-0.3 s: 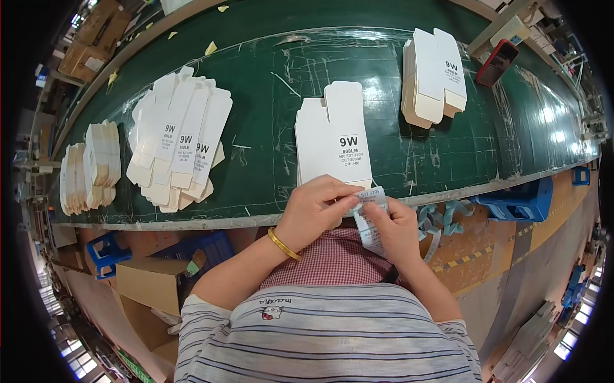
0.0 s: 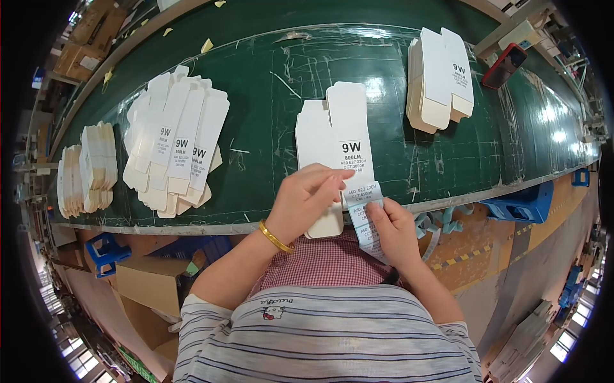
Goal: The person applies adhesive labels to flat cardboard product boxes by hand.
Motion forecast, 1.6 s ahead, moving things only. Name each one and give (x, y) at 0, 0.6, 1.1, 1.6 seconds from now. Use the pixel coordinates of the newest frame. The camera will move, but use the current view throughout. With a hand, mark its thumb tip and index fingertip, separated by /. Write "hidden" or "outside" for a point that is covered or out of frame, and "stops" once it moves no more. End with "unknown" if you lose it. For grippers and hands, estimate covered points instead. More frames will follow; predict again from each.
light blue strip of adhesive labels: (366, 218) (357, 217) (365, 216) (370, 202)
left hand: (335, 180)/(348, 177) (337, 194)/(340, 187) (342, 195)/(346, 184) (331, 196)/(344, 180)
right hand: (369, 206)/(364, 211) (358, 203)/(356, 205) (370, 200)/(366, 203) (370, 178)/(367, 190)

